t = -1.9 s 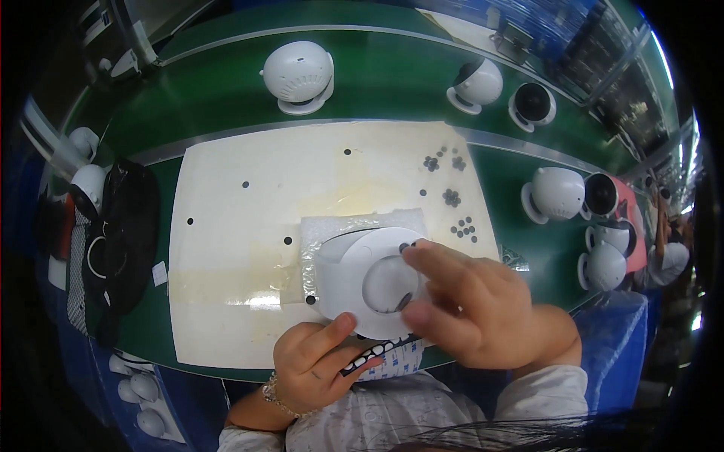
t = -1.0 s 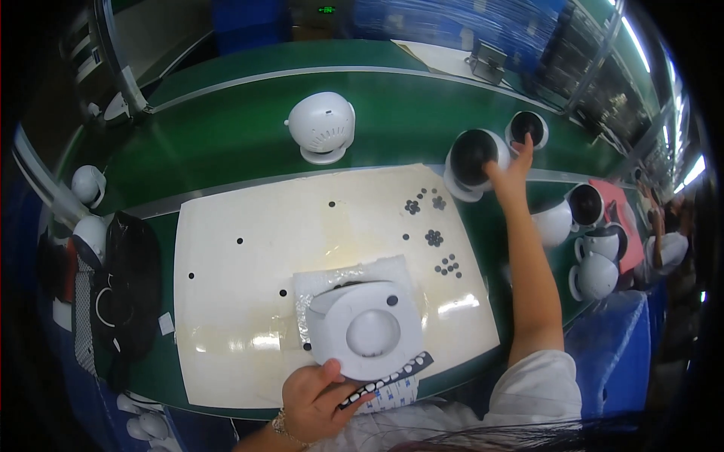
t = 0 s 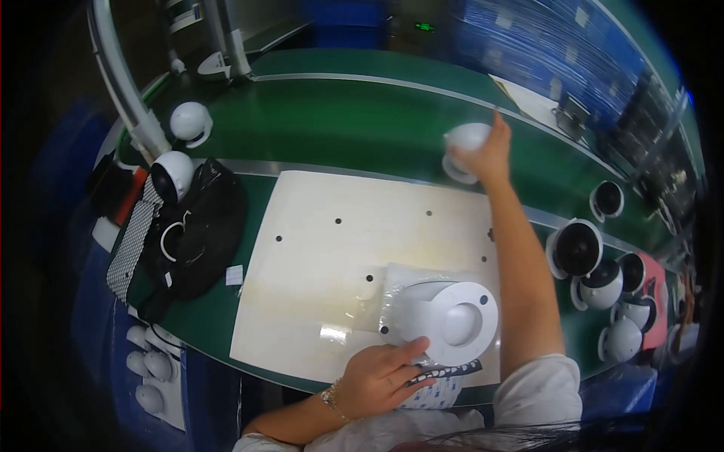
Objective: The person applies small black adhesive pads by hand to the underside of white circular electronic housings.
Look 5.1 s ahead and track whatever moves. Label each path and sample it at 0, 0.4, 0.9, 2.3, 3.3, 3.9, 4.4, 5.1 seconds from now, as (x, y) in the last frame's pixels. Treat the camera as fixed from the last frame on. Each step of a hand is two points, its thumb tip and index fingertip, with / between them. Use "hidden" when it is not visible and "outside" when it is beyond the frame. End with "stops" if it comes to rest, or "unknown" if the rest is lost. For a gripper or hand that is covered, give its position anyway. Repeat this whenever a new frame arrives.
white round camera housing: (448, 322) (448, 322) (448, 322) (431, 311) (438, 316) (430, 315) (442, 311) (444, 317)
white round camera housing: (468, 151) (556, 274) (596, 290) (584, 286) stops
small black adhesive pad: hidden hidden hidden hidden (453, 347) (433, 351) stops
left hand: (424, 384)/(413, 374) (420, 382)/(412, 371) (414, 378)/(406, 368) (421, 387)/(416, 376) (425, 384)/(411, 375) (426, 384)/(414, 374) (420, 384)/(410, 375) (427, 382)/(401, 385)
right hand: (456, 151)/(498, 110) (542, 294)/(602, 242) (576, 299)/(617, 280) (464, 332)/(454, 300) (463, 348)/(464, 342) (453, 353)/(449, 347) (445, 396)/(440, 380) (486, 346)/(486, 343)

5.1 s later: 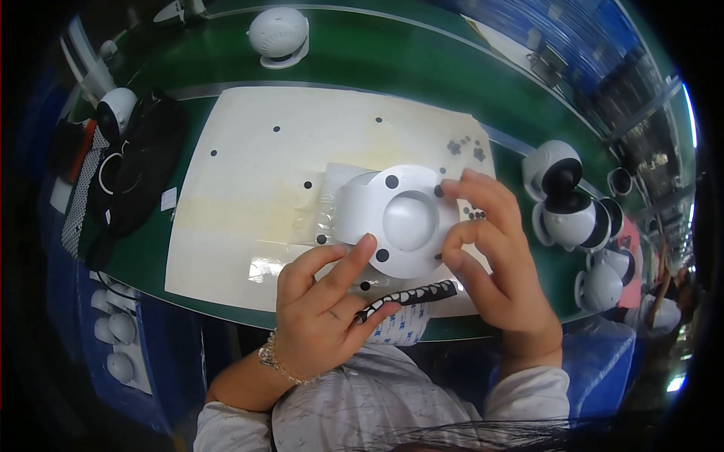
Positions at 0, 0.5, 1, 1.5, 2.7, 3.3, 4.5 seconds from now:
white round camera housing: (398, 220) (396, 221) (396, 225) (420, 167) (590, 124) stops
white round camera housing: (278, 36) (278, 36) (278, 36) (278, 36) (414, 121) (399, 222) (399, 222)
adhesive pad backing sheet: (402, 312) (399, 311) (396, 310) (380, 309) (365, 311) (392, 321) (380, 331)
small black adhesive pad: (391, 181) (391, 181) (391, 181) (431, 123) hidden hidden hidden
small black adhesive pad: (382, 255) (382, 255) (382, 255) (428, 199) hidden hidden hidden
small black adhesive pad: (439, 258) (427, 264) (425, 263) (470, 207) hidden hidden hidden
left hand: (383, 309)/(351, 312) (381, 306)/(349, 308) (374, 306)/(348, 306) (358, 300)/(339, 288) (338, 298)/(333, 281) (350, 309)/(342, 289) (373, 327)/(355, 319)
right hand: (455, 260)/(455, 255) (447, 266)/(447, 258) (454, 291)/(458, 272) (466, 154)/(452, 140) (460, 102)/(448, 100) (454, 265)/(473, 217) (415, 339)/(408, 325)

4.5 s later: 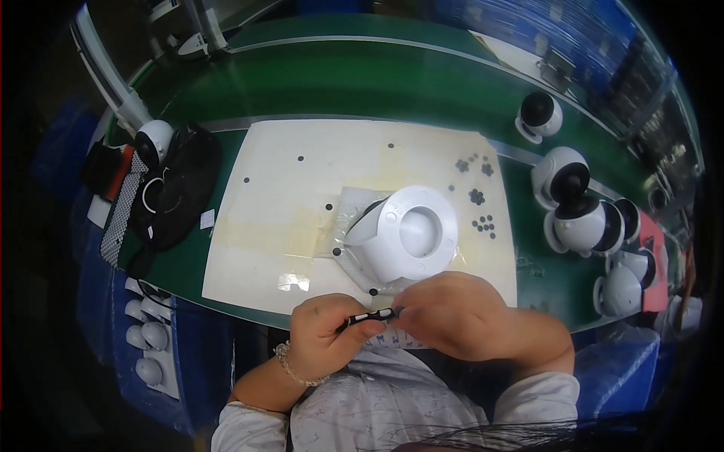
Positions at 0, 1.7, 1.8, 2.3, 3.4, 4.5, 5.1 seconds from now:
adhesive pad backing sheet: (385, 327) (379, 322) (379, 321) (418, 325) stops
small black adhesive pad: hidden hidden hidden (400, 170) (422, 195) stops
small black adhesive pad: hidden hidden hidden (417, 156) hidden hidden (419, 276)
left hand: (381, 324)/(366, 318) (371, 305)/(365, 312) (374, 302)/(367, 310) (397, 314)/(387, 302) (399, 313)/(386, 300) (393, 309)/(382, 301) (389, 304)/(384, 296)
right hand: (414, 334)/(403, 317) (400, 356)/(384, 333) (395, 354)/(383, 357) (420, 219)/(420, 155) (436, 235)/(437, 180) (441, 241)/(428, 197) (430, 277)/(428, 275)

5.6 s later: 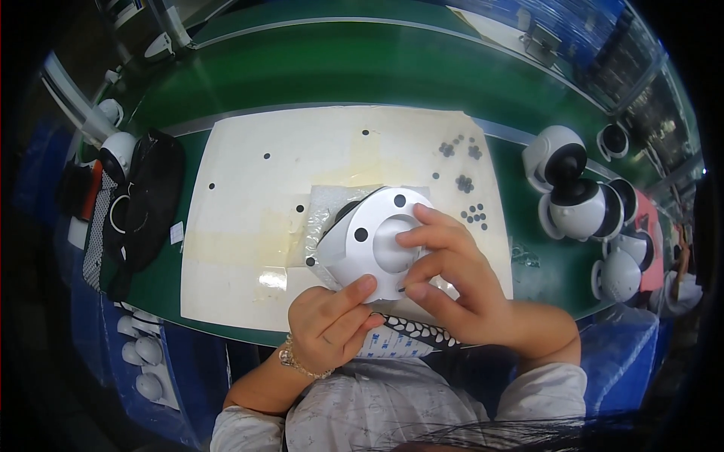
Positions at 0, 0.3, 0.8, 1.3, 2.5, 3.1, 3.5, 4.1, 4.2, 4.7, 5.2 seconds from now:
left hand: (376, 313)/(367, 309) (377, 313)/(366, 307) (376, 309)/(367, 306) (378, 308)/(369, 306) (373, 345)/(365, 333) (357, 335)/(350, 326) (364, 324)/(372, 317) (365, 317)/(366, 313) unknown
right hand: (417, 290)/(415, 285) (422, 293)/(415, 288) (412, 294)/(410, 289) (416, 289)/(415, 284) (421, 347)/(410, 323) (450, 324)/(443, 313) (448, 255)/(442, 252) (436, 259)/(436, 251) (436, 267)/(436, 253) (446, 233)/(426, 223) (402, 285)/(415, 212)

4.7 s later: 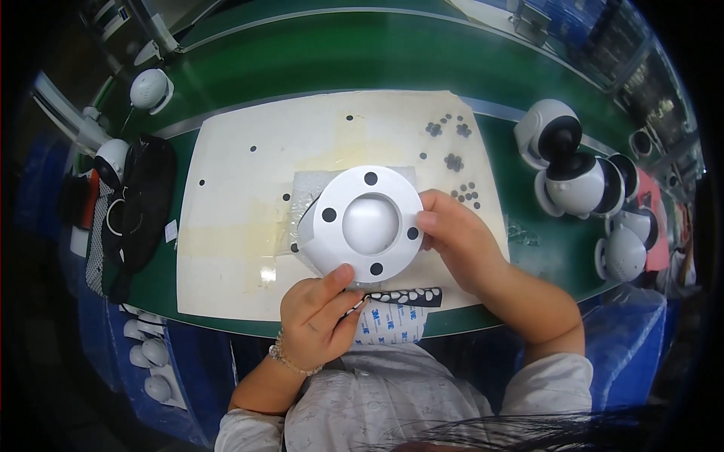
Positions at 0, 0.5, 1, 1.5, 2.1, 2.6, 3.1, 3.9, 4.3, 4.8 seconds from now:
white round camera housing: (362, 224) (367, 226) (366, 220) (445, 55) (495, 67) stops
white round camera housing: (150, 90) (150, 90) (150, 90) (150, 90) (173, 70) (173, 82) (351, 222) (354, 217) stops
adhesive pad backing sheet: (393, 315) (393, 317) (393, 315) (285, 306) (231, 294) (229, 302) (336, 336) (368, 334) (360, 334) (364, 315)
small black adhesive pad: hidden hidden hidden hidden hidden hidden hidden hidden (381, 297) (386, 136)
left hand: (353, 305)/(357, 295) (355, 305)/(360, 296) (352, 305)/(356, 299) (247, 282)/(236, 276) (213, 278)/(209, 269) (202, 280)/(196, 276) (287, 326)/(276, 323) (345, 327)/(345, 309) (337, 327)/(331, 317) (343, 305)/(341, 295)
right hand: (428, 210)/(409, 202) (384, 266)/(395, 190) (403, 201)/(387, 194) (417, 74)/(423, 72) (193, 104)/(203, 90) (246, 43)/(258, 44) (401, 193)/(401, 187) (385, 328)/(373, 312) (401, 330)/(383, 314) (404, 202)/(391, 140)

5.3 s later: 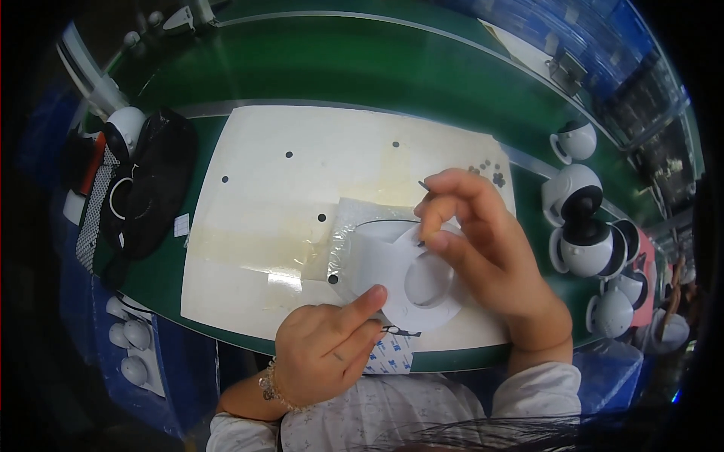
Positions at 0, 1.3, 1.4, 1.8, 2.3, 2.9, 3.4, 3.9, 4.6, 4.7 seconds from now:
small black adhesive pad: (424, 185) (418, 166) (424, 154) (473, 242) (458, 249) (459, 248) (457, 247) (458, 249) hidden hidden
right hand: (434, 238)/(428, 183) (419, 242)/(423, 164) (421, 243)/(425, 158) (475, 247)/(476, 223) (469, 250)/(458, 244) (469, 257)/(469, 245) (469, 247)/(460, 239) (469, 248)/(461, 243) (464, 234)/(445, 224) (456, 237)/(439, 229)

